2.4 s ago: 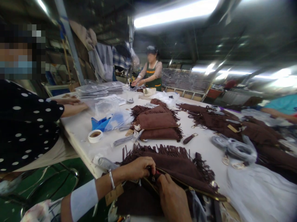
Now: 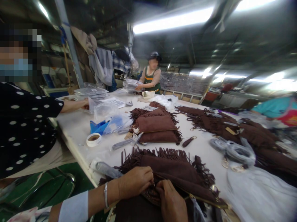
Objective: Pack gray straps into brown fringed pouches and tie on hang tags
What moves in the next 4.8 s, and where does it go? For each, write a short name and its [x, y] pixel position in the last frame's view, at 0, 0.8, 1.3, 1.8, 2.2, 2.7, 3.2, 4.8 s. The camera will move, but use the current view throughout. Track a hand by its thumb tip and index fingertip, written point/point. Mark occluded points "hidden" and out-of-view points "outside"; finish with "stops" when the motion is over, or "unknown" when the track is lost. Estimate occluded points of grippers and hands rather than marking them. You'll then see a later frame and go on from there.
left hand: [151, 184]/[153, 185] [148, 182]/[152, 182] [148, 182]/[151, 179] [149, 182]/[150, 177] [148, 184]/[153, 180] [152, 182]/[154, 186] [151, 186]/[153, 191] [195, 167]/[193, 168]
right hand: [163, 187]/[158, 191] [167, 191]/[160, 192] [164, 189]/[158, 190] [161, 185]/[156, 188] [160, 185]/[155, 185] [161, 187]/[157, 187] [163, 191]/[159, 189] unknown

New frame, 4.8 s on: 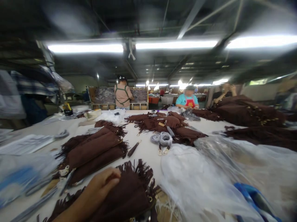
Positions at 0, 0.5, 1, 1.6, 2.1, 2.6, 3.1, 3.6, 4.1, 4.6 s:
brown fringed pouch: hidden hidden [118, 203] [105, 221] [108, 219] [106, 219] [104, 219] [92, 220] outside outside
coiled gray strap: [166, 139] [165, 140] [99, 173] [66, 207] outside outside outside outside outside outside
left hand: [117, 180]/[118, 182] [166, 146]/[169, 141] [102, 185]/[104, 171] [75, 221]/[77, 220] outside outside outside outside outside outside

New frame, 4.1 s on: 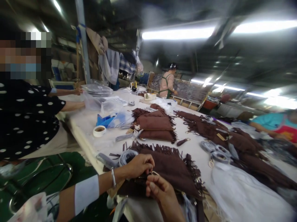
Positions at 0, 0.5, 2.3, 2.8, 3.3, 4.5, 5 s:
brown fringed pouch: [163, 174] [163, 171] [160, 166] [158, 161] [160, 167] [161, 175] [161, 168]
coiled gray strap: [129, 159] [128, 159] [129, 159] [131, 160] [132, 158] outside [170, 198]
left hand: [151, 168]/[153, 168] [150, 169]/[153, 169] [151, 170]/[153, 172] [150, 174]/[154, 174] [151, 169]/[154, 171] [151, 185]/[152, 180] [149, 169]/[151, 169]
right hand: [150, 183]/[148, 180] [152, 170]/[152, 171] [155, 170]/[156, 173] unknown

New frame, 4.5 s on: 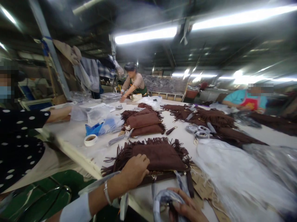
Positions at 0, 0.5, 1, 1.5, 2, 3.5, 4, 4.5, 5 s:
brown fringed pouch: [153, 160] [153, 155] [152, 154] [150, 153] [151, 156] [150, 154] [148, 156] [148, 152] [145, 120]
coiled gray strap: [168, 206] [162, 175] [157, 173] [157, 169] [158, 166] hidden hidden hidden hidden
left hand: [146, 170]/[147, 167] [143, 159]/[145, 159] [143, 159]/[147, 158] [142, 157]/[146, 157] [146, 165]/[149, 164] [174, 164]/[180, 164] [151, 182]/[154, 157] [139, 151]/[142, 152] [140, 122]/[145, 117]
right hand: [177, 202]/[166, 195] [166, 167]/[163, 169] [165, 165]/[161, 167] unknown

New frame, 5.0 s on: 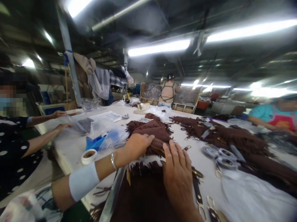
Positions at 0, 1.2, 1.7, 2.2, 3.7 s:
brown fringed pouch: [145, 196] [151, 206] [154, 200] [162, 196] [159, 197]
left hand: [147, 144]/[154, 138] [141, 202]/[150, 192] [139, 208]/[146, 194] [144, 212]/[152, 200] outside
right hand: [168, 162]/[164, 148] outside [173, 219]/[170, 219] outside outside

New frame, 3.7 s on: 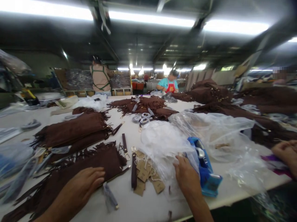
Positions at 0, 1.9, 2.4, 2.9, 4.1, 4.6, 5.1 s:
left hand: [102, 185]/[106, 177] [142, 182]/[152, 187] [134, 215]/[140, 217] [72, 193]/[75, 191] [51, 203]/[57, 200] [53, 201]/[65, 187] [54, 196]/[67, 182]

